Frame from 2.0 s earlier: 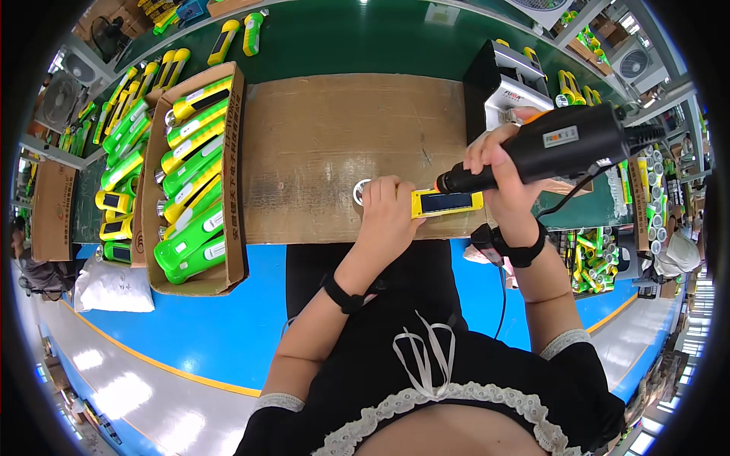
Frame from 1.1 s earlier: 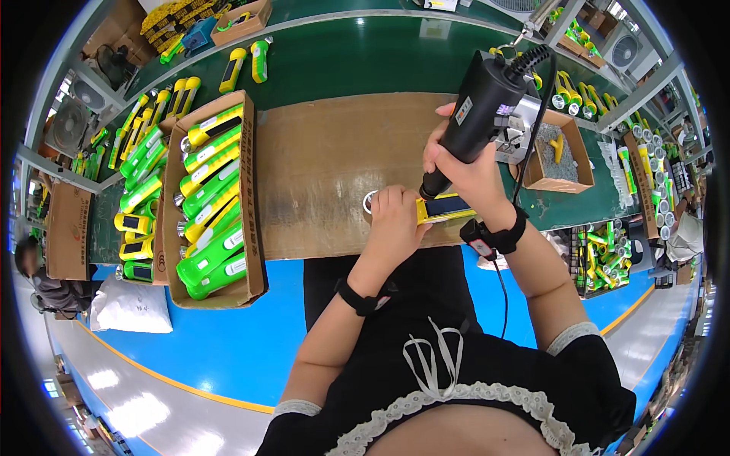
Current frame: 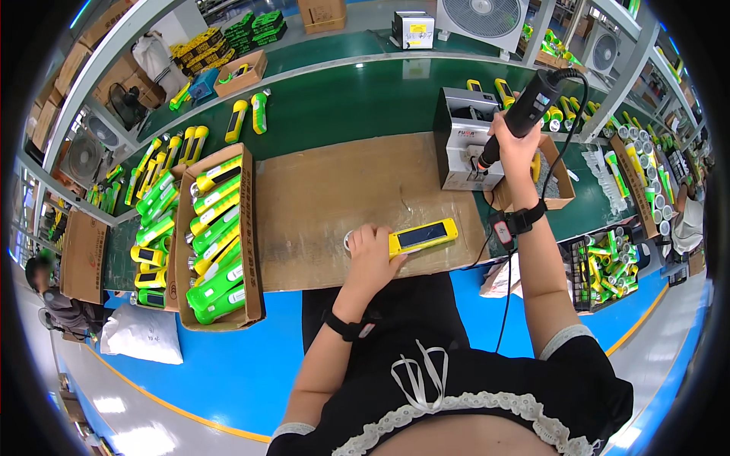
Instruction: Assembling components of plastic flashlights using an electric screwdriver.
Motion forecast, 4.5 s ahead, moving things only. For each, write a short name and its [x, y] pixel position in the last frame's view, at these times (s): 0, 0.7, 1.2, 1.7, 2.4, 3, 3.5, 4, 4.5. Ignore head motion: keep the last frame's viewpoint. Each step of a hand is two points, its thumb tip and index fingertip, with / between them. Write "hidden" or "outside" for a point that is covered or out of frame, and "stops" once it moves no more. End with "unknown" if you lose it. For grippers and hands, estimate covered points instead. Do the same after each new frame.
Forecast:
black electric screwdriver: [519, 117] [468, 194] [462, 195] [439, 204] [559, 184] [539, 187] [541, 175] [553, 147] [547, 135]
yellow and green flashlight: [411, 239] [399, 240] [401, 240] [398, 244] [406, 222] [405, 100] [411, 100] stops
yellow and green flashlight: [259, 113] [259, 113] [259, 113] [259, 113] [259, 113] [259, 113] [267, 110] [310, 143] [381, 236]
left hand: [401, 255]/[390, 231] [405, 251]/[392, 227] [408, 250]/[394, 228] [394, 255]/[389, 232] [428, 231]/[432, 208] [400, 117]/[415, 115] [271, 132]/[250, 130] [318, 160]/[315, 157] [382, 256]/[393, 245]
right hand: [493, 114]/[514, 101] [422, 211]/[439, 171] [420, 209]/[436, 172] [398, 221]/[416, 183] [522, 181]/[548, 171] [498, 181]/[526, 159] [504, 167]/[535, 146] [517, 134]/[544, 121] [520, 124]/[542, 106]

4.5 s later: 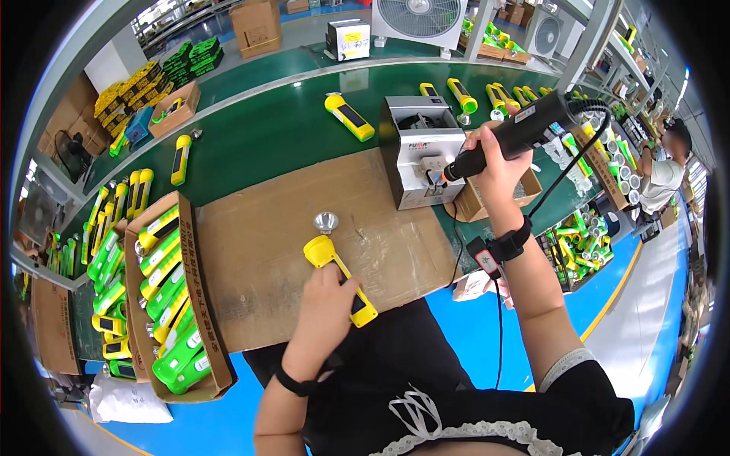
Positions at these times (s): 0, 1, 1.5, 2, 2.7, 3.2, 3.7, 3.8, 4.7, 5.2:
black electric screwdriver: [513, 137] [503, 227] [480, 241] [491, 227] [494, 128] [495, 210] [452, 204] [456, 204] [506, 133] [468, 154]
yellow and green flashlight: [340, 282] [368, 278] [368, 281] [370, 278] [373, 280] [371, 282] [373, 280] [374, 280] [378, 282] [384, 277]
left hand: [345, 298]/[355, 285] [395, 288]/[377, 264] [395, 290]/[375, 267] [393, 285]/[373, 267] [418, 280]/[409, 258] [420, 280]/[412, 257] [419, 279]/[406, 259] [420, 279]/[407, 258] [381, 288]/[369, 262] [376, 290]/[360, 268]
right hand: [482, 129]/[504, 105] [466, 236]/[486, 187] [429, 254]/[451, 215] [445, 242]/[468, 193] [461, 129]/[475, 100] [454, 220]/[474, 176] [416, 231]/[425, 193] [415, 232]/[424, 195] [479, 128]/[500, 99] [438, 165]/[454, 139]

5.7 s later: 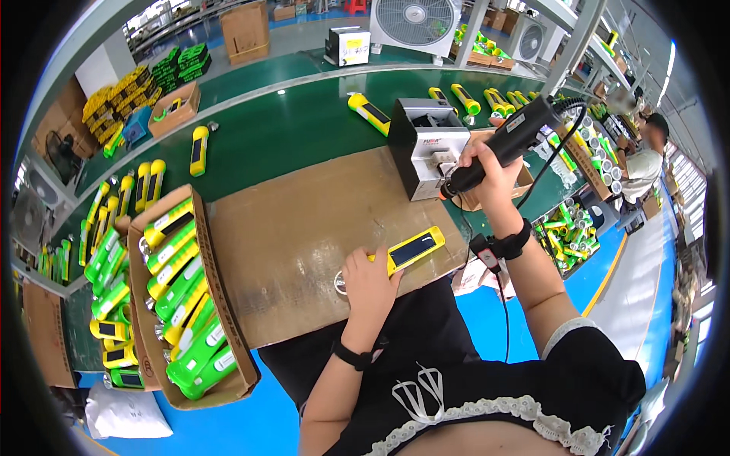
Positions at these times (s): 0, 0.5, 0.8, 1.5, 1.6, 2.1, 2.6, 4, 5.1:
black electric screwdriver: [505, 144] [495, 125] [495, 161] [468, 224] [470, 225] [449, 231] [497, 214] [473, 191] [544, 173]
yellow and green flashlight: [401, 254] [403, 259] [400, 260] [396, 257] [399, 255] [405, 255] [412, 255] [410, 257] [376, 213]
right hand: [478, 144]/[490, 120] [473, 122]/[490, 102] [472, 160]/[481, 135] [430, 234]/[446, 196] [430, 236]/[448, 197] [405, 250]/[422, 210] [459, 226]/[479, 181] [431, 211]/[442, 168] [511, 173]/[527, 145]

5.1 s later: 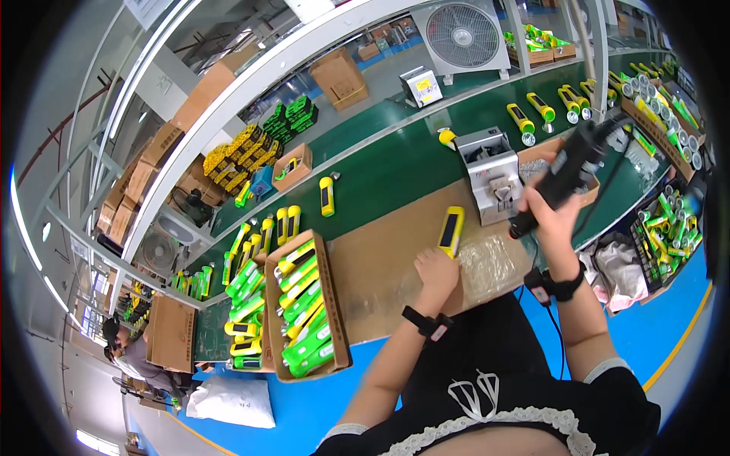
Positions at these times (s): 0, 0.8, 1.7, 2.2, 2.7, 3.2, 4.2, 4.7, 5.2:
black electric screwdriver: [561, 180] [557, 186] [503, 145] [514, 138] [534, 208] [530, 225] [549, 180] [530, 142] [521, 179]
yellow and green flashlight: [449, 237] [436, 163] stops
yellow and green flashlight: [326, 196] [324, 202] [419, 306] [457, 279] [453, 280] [453, 279] [448, 283] [442, 279] [442, 279]
left hand: [460, 258]/[439, 252] [333, 214]/[320, 202] [434, 321]/[420, 302] [479, 284]/[463, 264] [489, 277]/[475, 258] [490, 277]/[478, 258] [495, 276]/[485, 260] [541, 404]/[613, 388] unknown
right hand: [522, 190]/[540, 156] [532, 189]/[550, 158] [490, 156]/[498, 140] [494, 147]/[505, 130] [506, 216]/[515, 179] [505, 231]/[519, 197] [523, 182]/[535, 145] [508, 145]/[514, 121] [501, 187]/[503, 156]

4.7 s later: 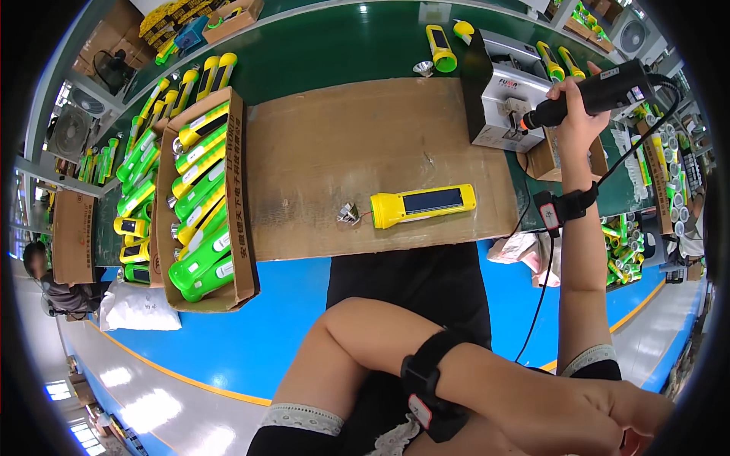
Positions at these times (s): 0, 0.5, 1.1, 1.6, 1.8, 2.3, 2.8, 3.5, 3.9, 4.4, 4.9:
black electric screwdriver: [593, 96] [582, 129] [557, 139] [561, 146] [554, 137] [531, 145] [527, 140] [588, 98] [597, 102] [581, 84] [538, 202]
right hand: [568, 80]/[583, 63] [554, 121]/[568, 88] [522, 140]/[538, 103] [524, 145]/[542, 108] [518, 138]/[535, 100] [490, 151]/[510, 122] [486, 147]/[504, 116] [562, 84]/[585, 65] [573, 86]/[595, 67] [558, 73]/[574, 53] [500, 195]/[534, 140]

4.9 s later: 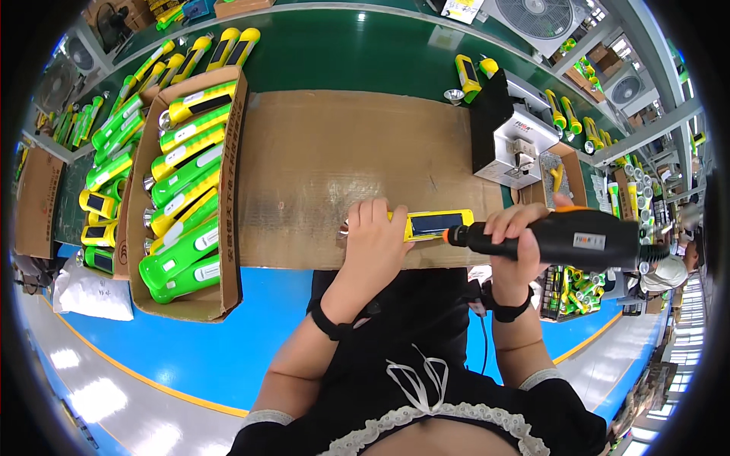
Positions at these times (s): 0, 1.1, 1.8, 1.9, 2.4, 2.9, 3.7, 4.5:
black electric screwdriver: [555, 239] [528, 243] [467, 223] [470, 211] [595, 247] [596, 164] [538, 240] [484, 160]
yellow and green flashlight: [420, 226] [419, 225] [395, 232] [396, 229] [453, 241] [424, 235] [426, 234] [418, 227]
left hand: [408, 242]/[405, 213] [415, 242]/[407, 213] [395, 238]/[393, 219] [396, 236]/[395, 215] [434, 257]/[437, 229] [406, 256]/[405, 223] [413, 257]/[408, 225] [415, 239]/[401, 217]
right hand: [526, 230]/[556, 186] [492, 233]/[530, 190] [411, 227]/[442, 190] [415, 219]/[450, 181] [561, 232]/[594, 199] [575, 142]/[598, 134] [491, 237]/[529, 190] [441, 178]/[463, 141]

